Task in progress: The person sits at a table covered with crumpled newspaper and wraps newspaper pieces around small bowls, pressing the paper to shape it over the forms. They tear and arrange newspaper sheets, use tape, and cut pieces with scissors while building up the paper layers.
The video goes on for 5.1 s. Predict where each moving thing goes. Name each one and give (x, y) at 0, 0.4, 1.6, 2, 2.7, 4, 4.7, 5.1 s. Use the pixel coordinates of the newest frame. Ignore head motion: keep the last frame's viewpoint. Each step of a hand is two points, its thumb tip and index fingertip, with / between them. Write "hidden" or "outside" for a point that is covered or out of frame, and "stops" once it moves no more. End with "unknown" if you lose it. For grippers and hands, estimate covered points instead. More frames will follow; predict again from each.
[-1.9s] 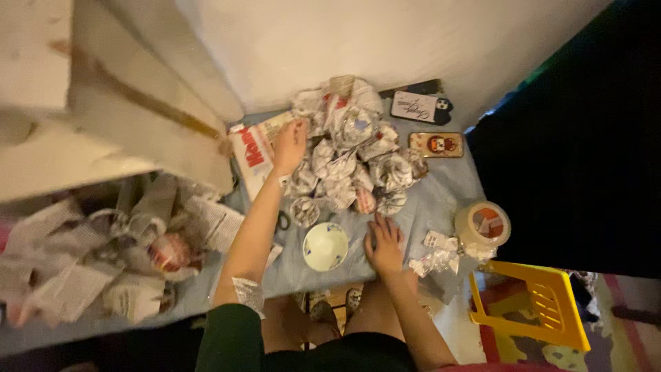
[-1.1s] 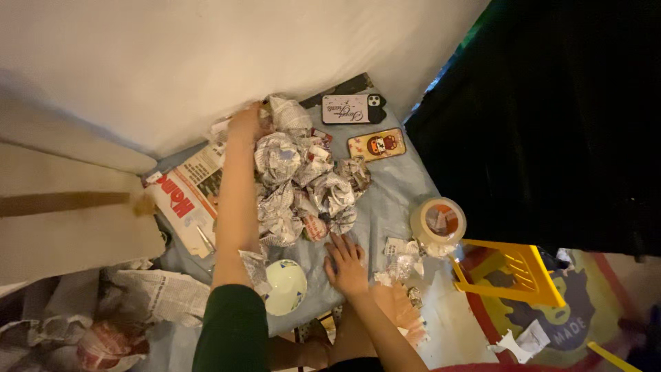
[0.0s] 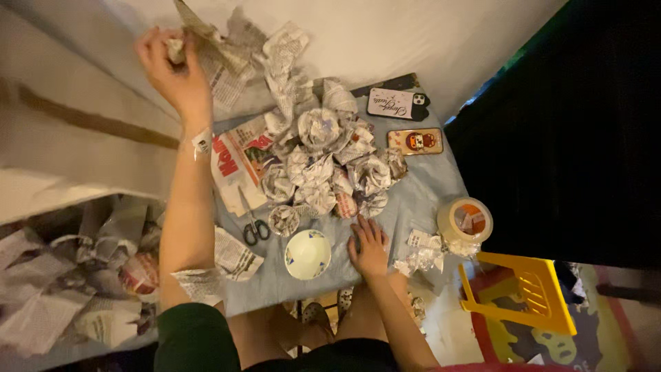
small white bowl with blue pattern: (308, 254) (308, 254) (308, 254) (308, 254) (309, 240) (380, 235) hidden hidden
large crumpled newspaper piece: (248, 62) (239, 189) (247, 199) (247, 199) (241, 197) (312, 239) (344, 222) (320, 241)
small torn newspaper strip: hidden (200, 233) (305, 278) (341, 246) (340, 256) (384, 262) (373, 284) (331, 207)
left hand: (188, 32)/(177, 32) (198, 236)/(201, 226) (291, 283)/(294, 264) (259, 206)/(221, 191) (271, 259)/(277, 248) (288, 268)/(288, 241) (310, 248)/(320, 238) (325, 261)/(321, 256)
right hand: (351, 240)/(354, 225) (351, 224)/(354, 209) (325, 266)/(321, 254) (365, 238)/(365, 234) (323, 235)/(331, 227) (391, 239)/(389, 231) (361, 248)/(354, 241) (340, 227)/(344, 222)

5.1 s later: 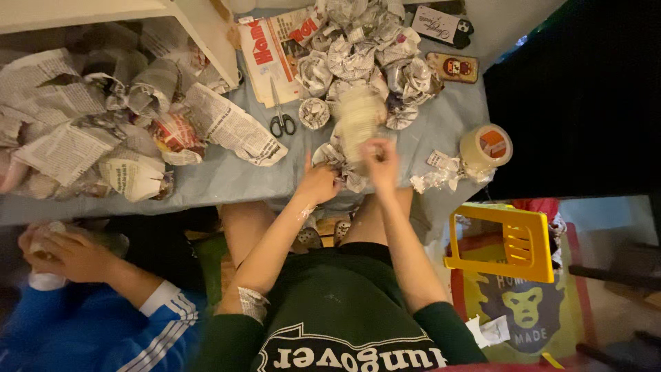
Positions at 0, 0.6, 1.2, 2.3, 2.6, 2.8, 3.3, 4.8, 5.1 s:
small white bowl with blue pattern: hidden (328, 162) (333, 159) (335, 167) (334, 164) (333, 166) (334, 161) (334, 150) (334, 150)
small torn newspaper strip: (358, 122) (360, 151) hidden hidden hidden hidden hidden hidden hidden
left hand: (338, 182)/(335, 178) (331, 176)/(330, 160) (327, 168)/(330, 167) (321, 159)/(325, 149) (327, 169)/(327, 160) (324, 175)/(329, 162) (328, 169)/(331, 152) (343, 177)/(336, 150) (343, 188)/(337, 156)
right hand: (364, 144)/(369, 140) (343, 164)/(342, 154) (333, 176)/(321, 153) (346, 172)/(345, 156) (338, 183)/(334, 174) (341, 176)/(338, 174) (338, 176)/(334, 161) (403, 26)/(408, 16) (381, 19)/outside

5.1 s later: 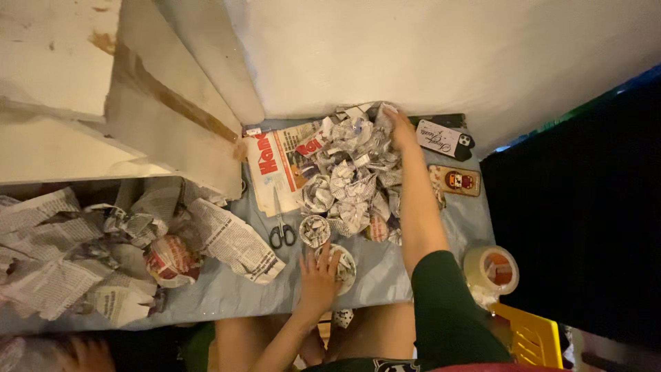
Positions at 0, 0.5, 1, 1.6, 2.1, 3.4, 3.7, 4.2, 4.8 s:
small white bowl with blue pattern: (336, 270) (336, 270) (336, 270) (336, 270) (333, 260) hidden (332, 259) (332, 259) (351, 252)
crumpled newspaper scrap: (383, 117) (385, 112) (400, 73) (344, 249) (336, 250) (330, 260) (330, 260) (330, 260) (351, 260)
newspaper sheet with blue pictures: hidden hidden hidden hidden hidden (288, 263) (288, 269) (292, 282) (291, 267)
left hand: (342, 281)/(338, 249) (341, 285)/(338, 254) (342, 281)/(339, 251) (348, 269)/(331, 233) (275, 247)/(260, 230) (265, 262)/(258, 248) (270, 280)/(239, 260) (259, 265)/(258, 255) (268, 273)/(271, 263)
right hand: (384, 123)/(377, 99) (390, 120)/(401, 103) (413, 85)/(415, 82) (324, 178)/(324, 161) (327, 240)/(331, 235) (337, 264)/(337, 240) (343, 264)/(358, 237) (338, 248)/(339, 227) (352, 242)/(361, 232)

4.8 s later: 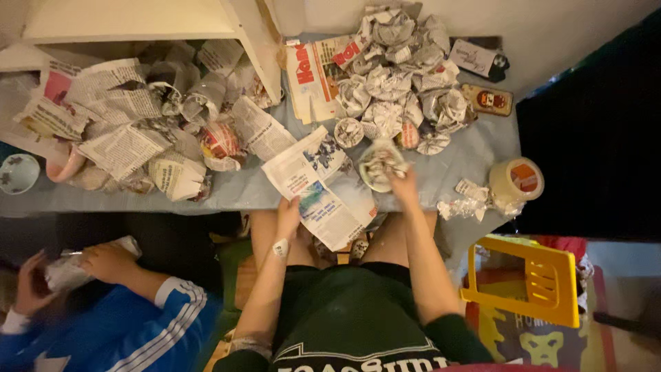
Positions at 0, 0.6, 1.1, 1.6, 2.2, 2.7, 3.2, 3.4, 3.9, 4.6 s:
small white bowl with blue pattern: (381, 167) (350, 174) (338, 188) (335, 187) (346, 190) (349, 191) (345, 190) hidden hidden hidden
newspaper sheet with blue pictures: (320, 188) (335, 188) (336, 189) (345, 195) (356, 200) (358, 201) (345, 186) (341, 182) (339, 181) (344, 176)
left hand: (299, 190)/(302, 183) (329, 201)/(336, 197) (325, 197)/(335, 198) (317, 189)/(317, 182) (346, 202)/(342, 185) (344, 196)/(342, 187) (345, 195)/(342, 187) (340, 193)/(339, 186) (320, 202)/(328, 181) (336, 195)/(334, 189)
right hand: (381, 163)/(390, 156) (361, 187)/(357, 168) (348, 209)/(346, 186) (343, 206)/(346, 176) (348, 204)/(352, 173) (368, 215)/(377, 206) (354, 190)/(356, 188) (350, 196)/(348, 187) (350, 203)/(342, 187) (346, 202)/(342, 189)

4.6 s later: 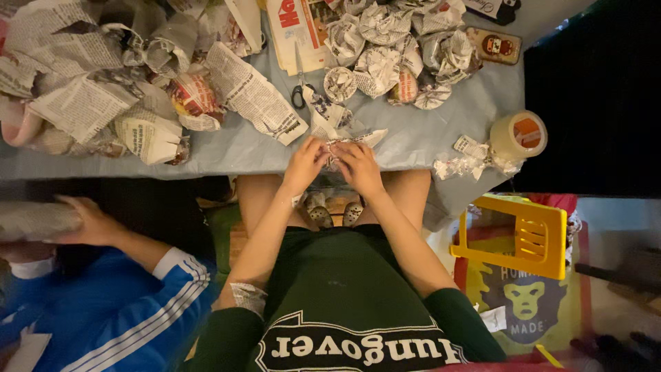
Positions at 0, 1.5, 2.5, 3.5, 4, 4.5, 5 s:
left hand: (327, 155)/(325, 149) (331, 153)/(333, 147) outside (318, 154)/(317, 152) (333, 154)/(324, 146) (333, 154)/(321, 143) (330, 157)/(325, 149)
right hand: (338, 163)/(334, 148) (333, 158)/(336, 152) (334, 150)/(337, 145) (337, 153)/(338, 148) (337, 153)/(339, 149) (337, 153)/(339, 148) (335, 148)/(350, 138)

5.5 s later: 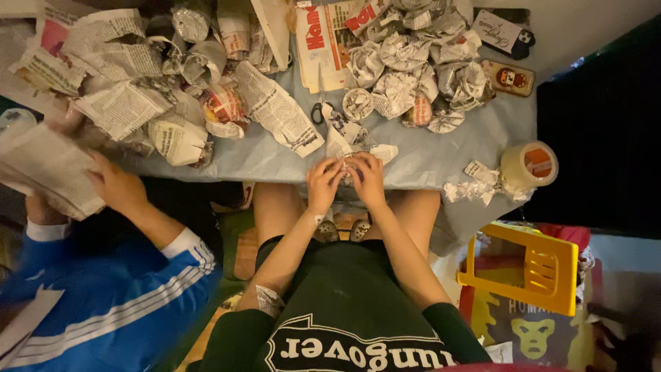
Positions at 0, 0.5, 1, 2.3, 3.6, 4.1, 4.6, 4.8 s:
newspaper sheet with blue pictures: (349, 146) (353, 151) (351, 145) (361, 162) (363, 162) (357, 170) (351, 169) (351, 172)
left hand: (344, 172)/(343, 160) (357, 174)/(345, 154) (348, 175)/(359, 150) (356, 167)/(359, 154) (353, 167)/(350, 156) (353, 165)/(348, 151) (350, 166)/(353, 155) (352, 164)/(348, 153)
right hand: (348, 168)/(347, 158) (386, 160)/(409, 147) (368, 152)/(374, 155) (369, 153)/(370, 151) (363, 163)/(379, 147) (358, 155)/(359, 150) (355, 176)/(354, 164) (357, 166)/(357, 156)

